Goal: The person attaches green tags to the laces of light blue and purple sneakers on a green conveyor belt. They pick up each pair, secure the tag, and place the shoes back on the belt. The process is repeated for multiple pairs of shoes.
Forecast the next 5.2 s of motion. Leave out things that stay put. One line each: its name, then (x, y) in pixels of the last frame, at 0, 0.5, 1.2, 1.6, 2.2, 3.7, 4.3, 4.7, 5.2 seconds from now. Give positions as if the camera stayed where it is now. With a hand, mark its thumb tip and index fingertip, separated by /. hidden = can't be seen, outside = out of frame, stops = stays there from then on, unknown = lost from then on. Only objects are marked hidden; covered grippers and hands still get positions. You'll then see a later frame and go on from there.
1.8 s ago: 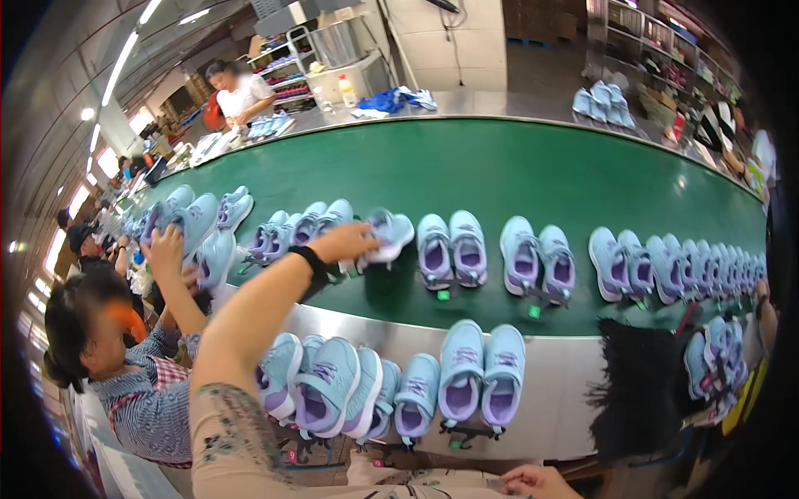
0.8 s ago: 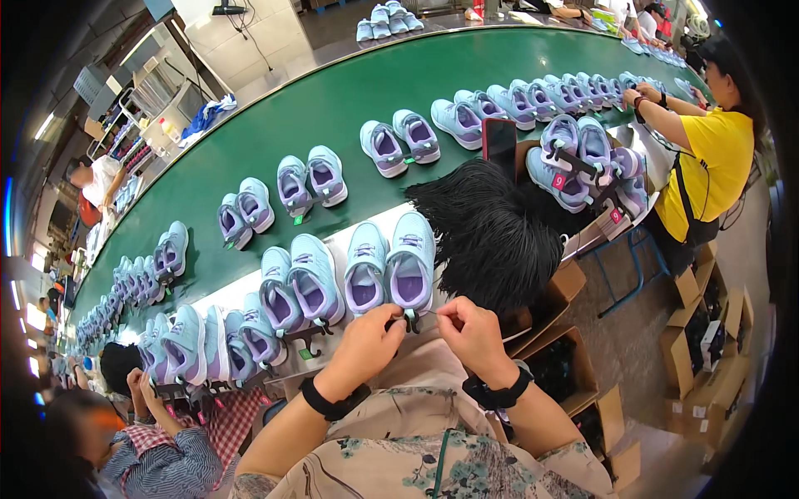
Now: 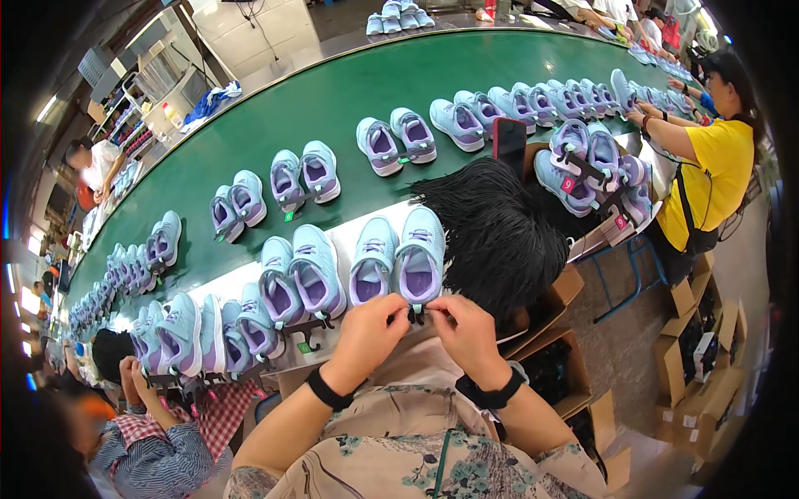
thin black string: (418, 311) (399, 337) (403, 342) (365, 347) (385, 324) (346, 317) (339, 320) (381, 327) (389, 337)
left hand: (403, 311)/(405, 308) (373, 353)/(382, 349) (388, 335)/(398, 338) (359, 345)/(364, 352) (380, 327)/(377, 317) (205, 336)/(217, 347) (309, 321)/(311, 338) (361, 322)/(359, 325) (386, 359)/(381, 367)
right hand: (435, 312)/(433, 305) (417, 335)/(416, 328) (415, 345)/(411, 340) (381, 353)/(377, 348) (399, 316)/(404, 313) (432, 343)/(424, 358) (391, 354)/(366, 333) (402, 341)/(404, 336) (405, 355)/(385, 344)

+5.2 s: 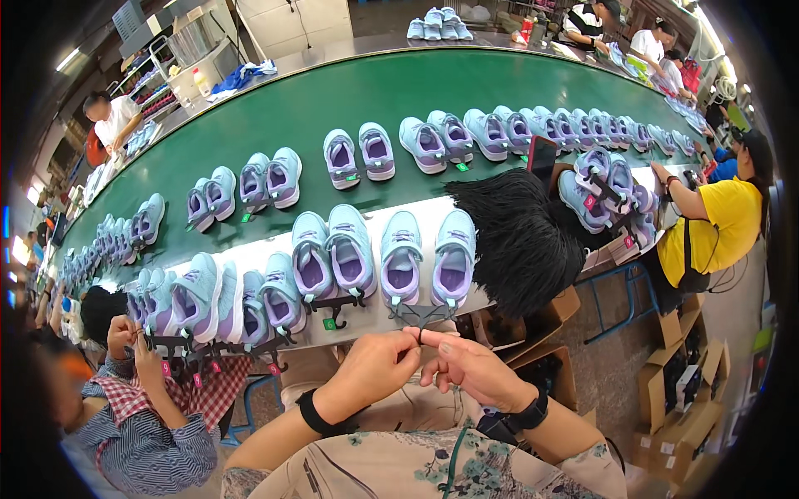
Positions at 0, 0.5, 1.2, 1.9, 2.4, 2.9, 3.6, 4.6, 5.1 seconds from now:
pair of light blue and purple sneakers on a hanger: (427, 258) (427, 258) (361, 176) (182, 157) (180, 186) stops
pair of light blue and purple sneakers on a hanger: (211, 197) (211, 197) (211, 197) (211, 197) (189, 217) (178, 172) (433, 251) stops
thin black string: hidden hidden hidden hidden hidden (420, 367) (462, 309) (452, 303) (434, 323)
left hand: (416, 350)/(408, 358) (396, 317)/(388, 323) (378, 182)/(359, 192) (184, 165)/(183, 162) (200, 235)/(193, 228) (175, 179)/(171, 192) (438, 316)/(432, 292) (438, 305)/(438, 306) (395, 350)/(399, 348)
right hand: (440, 345)/(413, 335) (457, 397)/(425, 368) (485, 298)/(487, 296) (386, 376)/(387, 376) (400, 370)/(398, 367) (430, 361)/(421, 358) (478, 312)/(480, 297) (460, 307)/(462, 291) (450, 327)/(452, 322)

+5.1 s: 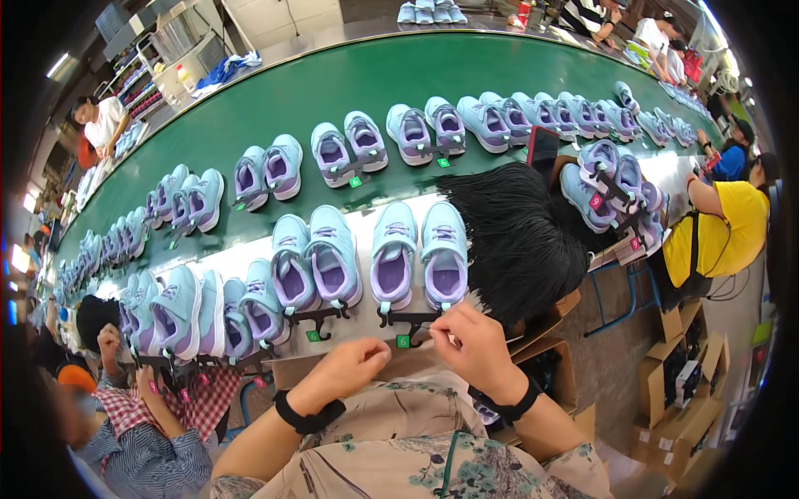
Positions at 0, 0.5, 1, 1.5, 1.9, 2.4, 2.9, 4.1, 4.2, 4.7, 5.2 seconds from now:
thin black string: (421, 328) (420, 335) (422, 337) (382, 339) (405, 317) (402, 319) (389, 303) (357, 306) (375, 318) (400, 320) (401, 319)
left hand: (384, 350)/(389, 348) (387, 340)/(400, 335) (416, 323)/(416, 328) (371, 323)/(373, 316) (392, 318)/(390, 306) (391, 318)/(388, 307) (378, 304)/(376, 306) (166, 314)/(171, 318) (295, 351)/(309, 358) (424, 364)/(432, 372) (426, 366)/(429, 375)
right hand: (438, 332)/(440, 327) (435, 341)/(439, 338) (437, 340)/(438, 334) (388, 376)/(383, 373) (420, 303)/(424, 305) (413, 305)/(417, 304) (398, 304)/(401, 298) (441, 319)/(435, 330) (447, 316)/(438, 327) (439, 313)/(426, 322) (442, 309)/(428, 312)

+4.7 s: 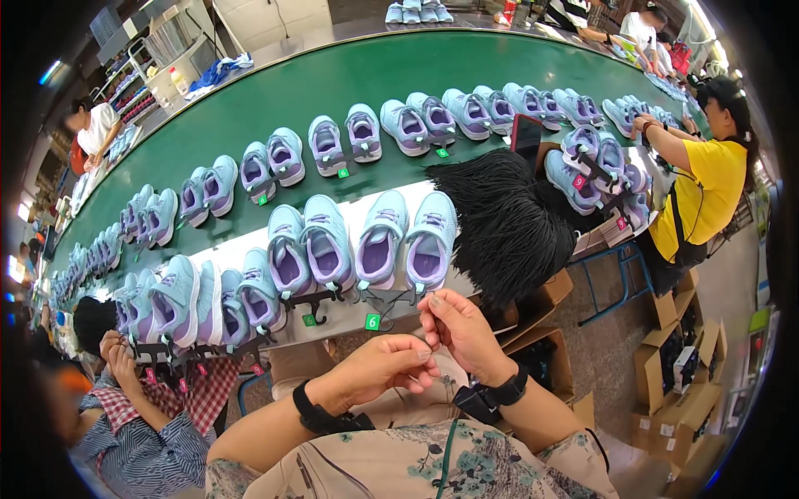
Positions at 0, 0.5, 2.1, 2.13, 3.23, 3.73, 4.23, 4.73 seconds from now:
pair of light blue and purple sneakers on a hanger: (406, 242) (406, 242) (412, 240) (411, 241) (241, 171) stops
pair of light blue and purple sneakers on a hanger: (207, 190) (207, 190) (207, 190) (207, 190) (182, 204) (156, 220) (415, 179) (431, 234)
left hand: (424, 349)/(433, 358) (427, 352)/(429, 362) (430, 313)/(421, 281) (432, 312)/(421, 283) (188, 218)/(183, 208) (153, 214)/(154, 222) (415, 220)/(389, 216) (420, 299)/(418, 286)
right hand: (435, 297)/(423, 307) (438, 292)/(424, 296) (488, 266)/(483, 261) (485, 264)/(483, 260) (386, 355)/(391, 359) (392, 354)/(393, 361) (388, 398)/(384, 397) (471, 307)/(469, 281)

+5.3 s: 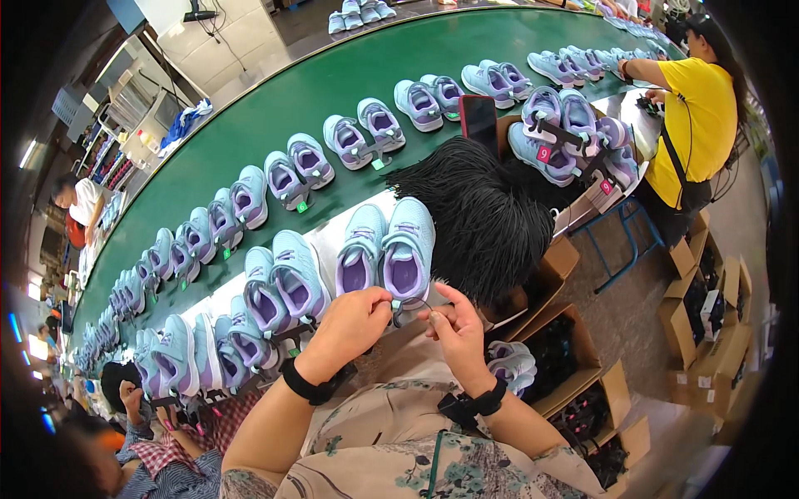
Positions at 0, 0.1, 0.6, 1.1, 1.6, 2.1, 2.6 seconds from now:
thin black string: (419, 304) (419, 306) (409, 317) (405, 314) (396, 305) (376, 327) (385, 334)
left hand: (383, 306)/(386, 298) (383, 306)/(386, 298) (385, 305)/(386, 300) (387, 307)/(386, 313) (374, 308)/(376, 306) (359, 350)/(372, 341) (376, 322)/(384, 325)
right hand: (433, 315)/(435, 287) (430, 317)/(430, 289) (417, 335)/(417, 301) (416, 324)/(413, 306) (408, 311)/(404, 298) (393, 328)/(394, 323) (391, 328)/(390, 323)

